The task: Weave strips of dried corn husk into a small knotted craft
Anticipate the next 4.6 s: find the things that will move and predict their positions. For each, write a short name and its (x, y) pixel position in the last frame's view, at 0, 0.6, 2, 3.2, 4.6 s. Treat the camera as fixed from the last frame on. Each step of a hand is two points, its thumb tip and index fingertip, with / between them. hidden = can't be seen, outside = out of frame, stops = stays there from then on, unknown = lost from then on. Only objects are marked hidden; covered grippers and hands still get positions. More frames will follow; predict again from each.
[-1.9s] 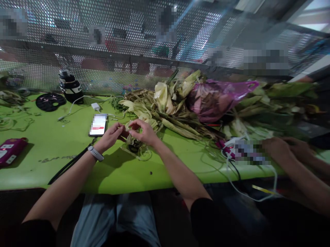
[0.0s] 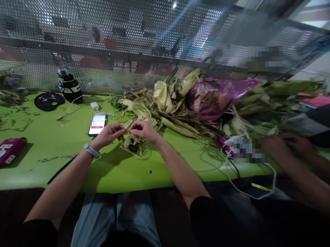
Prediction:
knotted corn husk strip: (127, 129) (129, 129) (125, 126) (113, 123) (120, 127)
left hand: (126, 131)/(125, 134) (127, 135)/(128, 136) (122, 131)/(125, 131) (113, 119)/(114, 118) (119, 125)/(120, 126)
right hand: (130, 132)/(131, 132) (132, 125)/(132, 127) (124, 118)/(124, 113) (133, 125)/(128, 118) (121, 130)/(124, 127)

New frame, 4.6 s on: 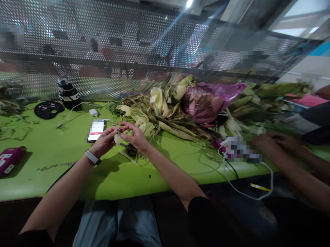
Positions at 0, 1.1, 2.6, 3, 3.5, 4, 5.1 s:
left hand: (117, 131)/(119, 131) (120, 132)/(122, 131) (119, 130)/(119, 130) (119, 133)/(120, 133) (121, 132)/(122, 129) (123, 139)/(123, 130) (120, 129)/(121, 136)
right hand: (120, 136)/(122, 133) (125, 132)/(126, 132) (132, 124)/(130, 129) (124, 139)/(124, 138) (123, 136)/(124, 134) (127, 132)/(125, 133) (124, 129)/(125, 133)

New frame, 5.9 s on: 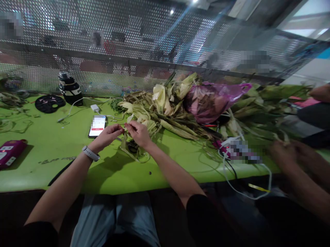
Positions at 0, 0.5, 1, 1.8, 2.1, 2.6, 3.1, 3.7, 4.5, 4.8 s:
left hand: (125, 131)/(124, 134) (125, 131)/(124, 135) (127, 129)/(124, 133) (129, 134)/(130, 135) (129, 134)/(130, 134) (130, 134)/(130, 135) (127, 130)/(129, 130) (126, 129)/(126, 130) (120, 124)/(120, 124) (121, 125)/(120, 123)
right hand: (126, 125)/(130, 132) (126, 125)/(127, 131) (126, 125)/(126, 130) (130, 120)/(129, 122) (129, 120)/(129, 127) (135, 118)/(135, 124) (133, 117)/(131, 126) (128, 122)/(128, 124) (118, 137)/(120, 138) (119, 135)/(120, 138)

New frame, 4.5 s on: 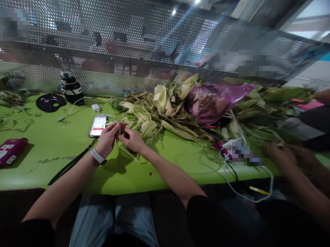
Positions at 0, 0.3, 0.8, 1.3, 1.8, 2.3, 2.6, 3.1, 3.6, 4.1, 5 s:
left hand: (121, 124)/(121, 123) (122, 124)/(121, 123) (121, 124)/(120, 123) (122, 126)/(122, 122) (124, 127)/(124, 122) (123, 127)/(124, 123) (124, 127)/(125, 123) (125, 129)/(127, 126) (123, 128)/(125, 127) (124, 129)/(124, 127) (126, 133)/(126, 128)
right hand: (118, 137)/(121, 138) (120, 135)/(121, 138) (121, 135)/(124, 140) (122, 133)/(125, 131) (123, 132)/(124, 133) (121, 135)/(123, 137) (126, 130)/(127, 132) (129, 128)/(128, 127) (129, 130)/(127, 127) (130, 128)/(127, 128) (131, 128)/(129, 128)

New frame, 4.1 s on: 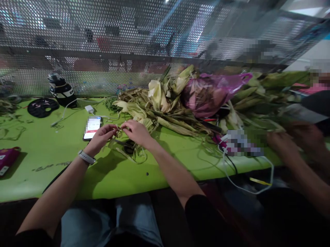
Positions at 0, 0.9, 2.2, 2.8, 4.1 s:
left hand: (117, 131)/(118, 129) (119, 135)/(119, 130) (120, 132)/(118, 134) (121, 135)/(118, 135) (121, 140)/(121, 139)

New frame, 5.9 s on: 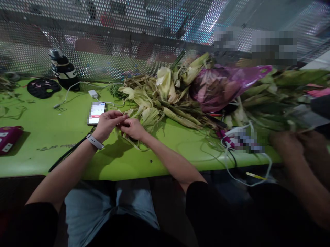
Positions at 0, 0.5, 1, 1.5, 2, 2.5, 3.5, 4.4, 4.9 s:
knotted corn husk strip: (127, 115) (127, 115) (128, 119) (128, 118) (125, 118) (122, 116) (124, 114) (121, 112) (119, 114)
left hand: (127, 118)/(123, 116) (127, 118)/(122, 117) (129, 123)/(125, 122) (128, 122)/(126, 121) (127, 119)/(124, 124) (115, 106)/(116, 108) (121, 115)/(121, 112) (119, 113)/(118, 111) (118, 113)/(118, 111)
right hand: (118, 127)/(120, 131) (119, 129)/(123, 132) (131, 119)/(126, 118) (131, 117)/(127, 117) (130, 118)/(127, 118) (128, 119)/(128, 122) (128, 116)/(127, 115) (134, 111)/(133, 102) (124, 121)/(118, 115)

